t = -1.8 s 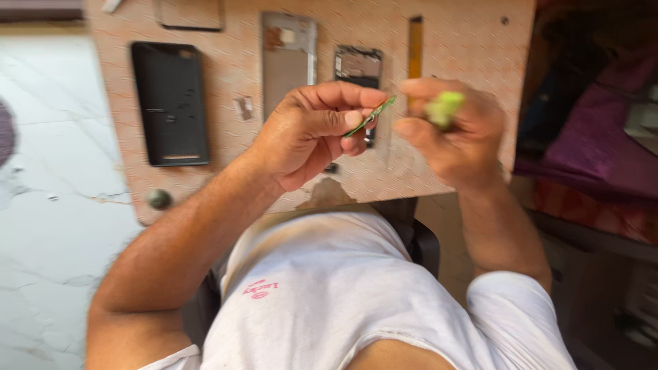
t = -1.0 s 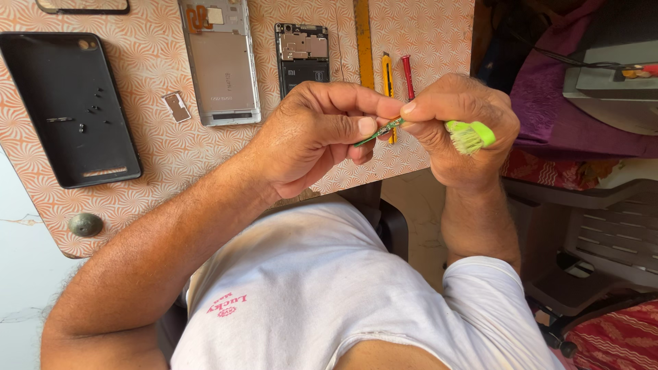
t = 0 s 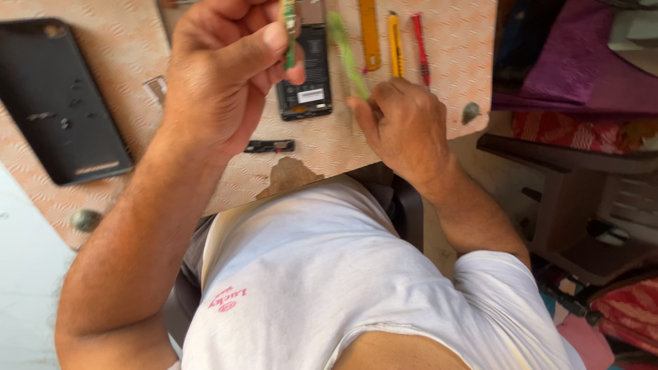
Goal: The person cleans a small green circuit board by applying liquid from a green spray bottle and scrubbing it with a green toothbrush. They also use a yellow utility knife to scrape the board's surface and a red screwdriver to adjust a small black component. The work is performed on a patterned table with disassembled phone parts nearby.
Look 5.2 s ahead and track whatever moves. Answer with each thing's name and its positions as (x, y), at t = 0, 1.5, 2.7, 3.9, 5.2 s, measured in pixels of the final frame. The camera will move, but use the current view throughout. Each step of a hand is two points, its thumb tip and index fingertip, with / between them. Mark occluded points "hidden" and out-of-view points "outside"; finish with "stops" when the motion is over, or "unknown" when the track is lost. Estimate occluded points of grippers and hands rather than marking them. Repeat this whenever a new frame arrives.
small green circuit board: (290, 26) (277, 74) (284, 72) (283, 57) (290, 48)
green toothbrush: (359, 82) (250, 136) stops
yellow utility knife: (396, 57) (373, 162) (370, 154) (362, 139) (363, 121)
left hand: (285, 27)/(285, 21) (271, 86)/(279, 75) (268, 82)/(286, 71) (272, 66)/(285, 46) (284, 58)/(291, 39)
right hand: (361, 99)/(383, 108) (345, 132)/(363, 103) (348, 128)/(365, 100) (334, 109)/(348, 91) (337, 90)/(347, 72)

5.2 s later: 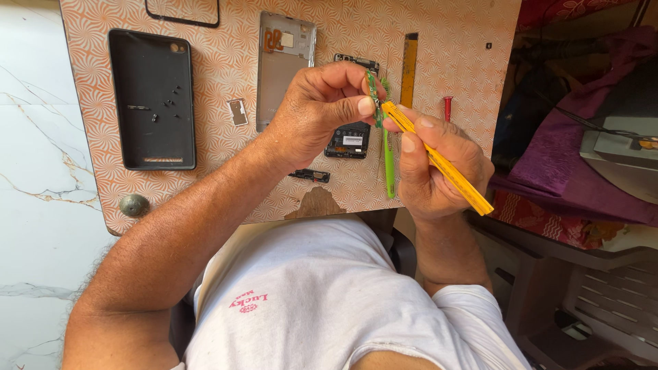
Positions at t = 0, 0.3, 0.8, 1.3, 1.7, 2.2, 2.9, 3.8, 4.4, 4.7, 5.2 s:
small green circuit board: (375, 100) (373, 98) (370, 96) (371, 102) (371, 100) (363, 91) (370, 97) stops
yellow utility knife: (437, 157) (436, 158) (445, 165) (441, 164) (436, 159) (452, 170) (444, 160) (436, 155) stops
left hand: (370, 105)/(375, 94) (369, 103)/(374, 92) (369, 102)/(372, 93) (366, 108)/(374, 97) (367, 106)/(373, 95) (358, 95)/(364, 84) (365, 103)/(372, 93) stops
right hand: (413, 134)/(425, 124) (412, 133)/(424, 123) (418, 139)/(430, 128) (414, 139)/(430, 130) (409, 133)/(422, 126) (424, 145)/(441, 135) (415, 133)/(429, 123) stops

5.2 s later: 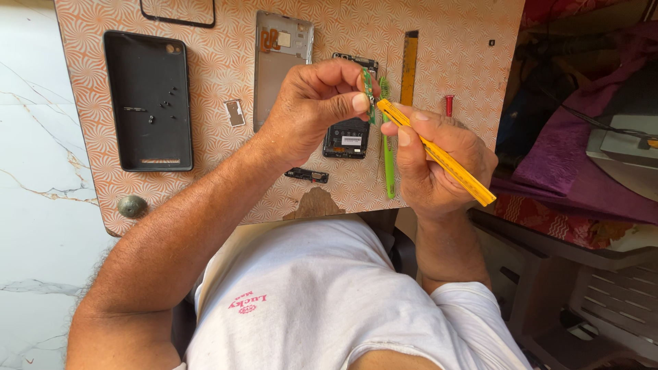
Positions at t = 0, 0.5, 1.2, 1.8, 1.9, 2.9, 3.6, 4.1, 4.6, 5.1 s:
small green circuit board: (369, 96) (367, 92) (364, 102) (363, 99) (363, 99) (362, 104) (357, 96) (354, 96) (355, 95) (353, 90)
yellow utility knife: (436, 152) (447, 153) (434, 157) (432, 162) (434, 164) (433, 135) (418, 134) (422, 135) (416, 138) (419, 131)
left hand: (366, 101)/(370, 92) (365, 98)/(370, 88) (356, 106)/(368, 96) (356, 104)/(367, 95) (356, 105)/(368, 94) (351, 101)/(372, 98) (346, 92)/(363, 87) (343, 90)/(362, 87) (344, 88)/(362, 85) (345, 85)/(362, 83)
right hand: (409, 127)/(422, 120) (416, 130)/(428, 120) (404, 134)/(419, 125) (402, 135)/(417, 127) (405, 136)/(418, 128) (410, 132)/(421, 117) (394, 125)/(409, 115) (394, 122)/(409, 115) stops

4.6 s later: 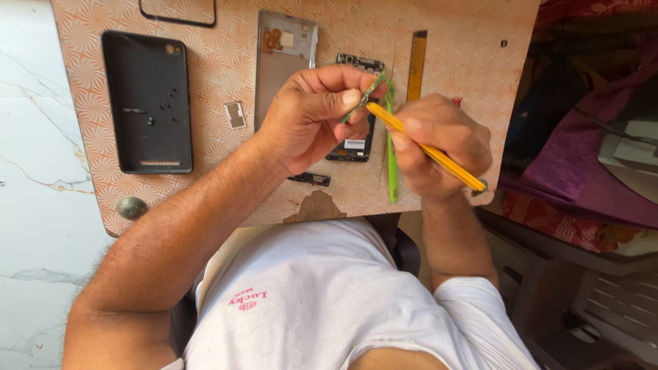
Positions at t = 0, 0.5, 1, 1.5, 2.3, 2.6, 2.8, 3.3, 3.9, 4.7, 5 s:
left hand: (353, 92)/(371, 88) (353, 89)/(371, 86) (353, 89)/(372, 86) (352, 88)/(371, 82) (351, 88)/(371, 84) (351, 87)/(371, 84) (350, 87)/(368, 82) (351, 87)/(370, 84) (350, 85)/(369, 82) (367, 108)/(347, 95) (363, 101)/(343, 96)

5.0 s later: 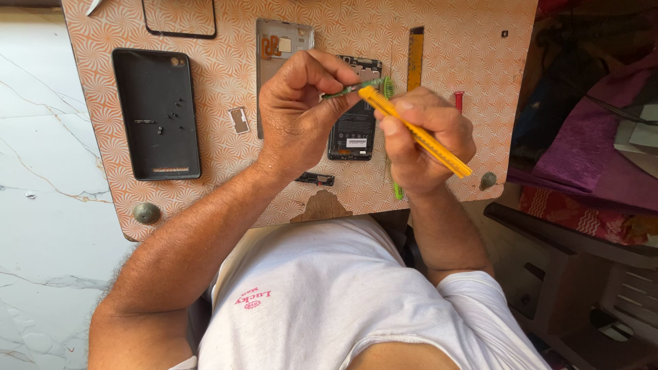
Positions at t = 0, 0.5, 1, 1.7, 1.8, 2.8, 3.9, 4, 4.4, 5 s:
small green circuit board: (352, 89) (348, 83) (350, 84) (347, 80) (350, 82) (346, 80) (344, 80) (341, 79) (344, 80) (348, 80)
yellow utility knife: (415, 132) (412, 125) (414, 126) (411, 122) (416, 124) (407, 126) (406, 125) (401, 124) (405, 126) (412, 119)
left hand: (357, 96)/(336, 93) (351, 91)/(333, 92) (351, 91)/(334, 93) (352, 90)/(332, 92) (352, 90)/(332, 92) (347, 89)/(329, 91) (346, 86)/(328, 90) (345, 87)/(327, 88) (347, 86)/(328, 87) (349, 83)/(331, 89)
right hand: (391, 118)/(409, 111) (388, 113)/(403, 106) (389, 113)/(402, 105) (390, 111)/(403, 104) (390, 110)/(405, 104) (388, 111)/(399, 105) (386, 105)/(397, 99) stops

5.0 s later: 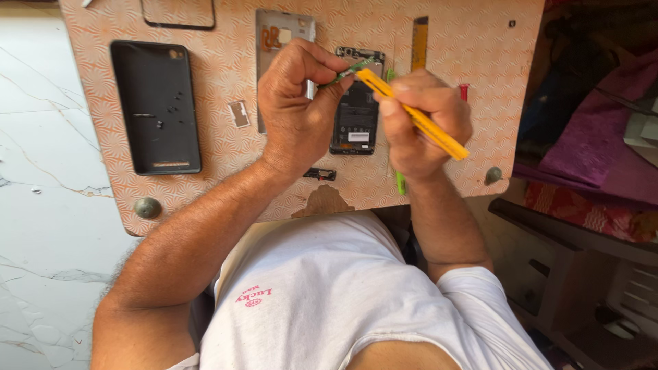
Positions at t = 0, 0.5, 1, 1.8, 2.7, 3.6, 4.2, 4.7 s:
small green circuit board: (347, 73) (363, 105) (364, 110) (381, 105) (378, 101) (362, 68) (364, 72) (358, 69)
green toothbrush: (400, 181) (400, 181) (400, 181) (400, 181) (400, 181) (395, 126) (425, 92) (413, 92)
yellow utility knife: (412, 113) (462, 127) (425, 139) (439, 136) (448, 143) (436, 115) hidden hidden
left hand: (348, 77)/(329, 83) (367, 113)/(347, 103) (371, 119)/(351, 107) (365, 113)/(366, 89) (366, 110)/(368, 84) (353, 82)/(349, 56) (354, 87)/(354, 67) (350, 84)/(349, 61)
right hand: (388, 99)/(398, 95) (443, 122)/(464, 96) (391, 121)/(414, 117) (403, 121)/(438, 113) (413, 123)/(440, 114) (391, 141)/(408, 135) (428, 98)/(430, 86) (424, 95)/(420, 88)

